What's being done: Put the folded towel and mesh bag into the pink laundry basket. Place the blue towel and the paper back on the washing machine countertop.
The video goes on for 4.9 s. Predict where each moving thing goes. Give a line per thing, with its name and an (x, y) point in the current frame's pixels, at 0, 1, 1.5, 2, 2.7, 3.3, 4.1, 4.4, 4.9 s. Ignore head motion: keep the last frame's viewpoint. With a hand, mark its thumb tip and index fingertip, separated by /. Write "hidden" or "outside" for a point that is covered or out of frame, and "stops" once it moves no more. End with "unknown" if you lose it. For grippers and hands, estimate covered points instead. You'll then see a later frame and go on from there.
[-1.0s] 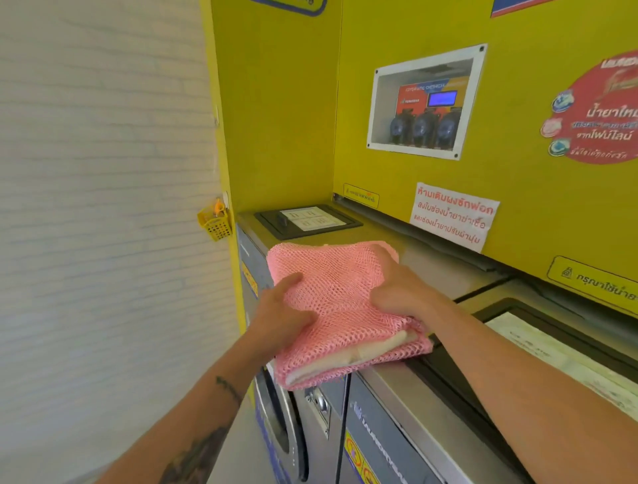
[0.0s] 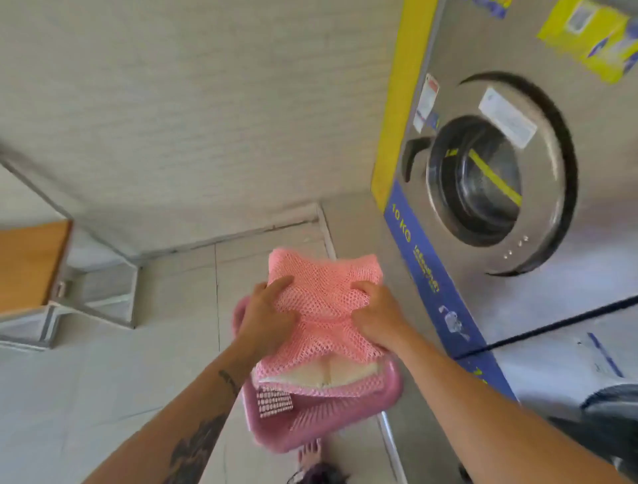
pink mesh bag folded with white towel: (324, 321) (319, 360) (319, 360) hidden hidden hidden hidden hidden hidden
left hand: (292, 313)/(292, 277) (297, 333)/(307, 327) (486, 242)/(533, 249) unknown
right hand: (356, 324)/(351, 292) (361, 342)/(356, 320) outside unknown

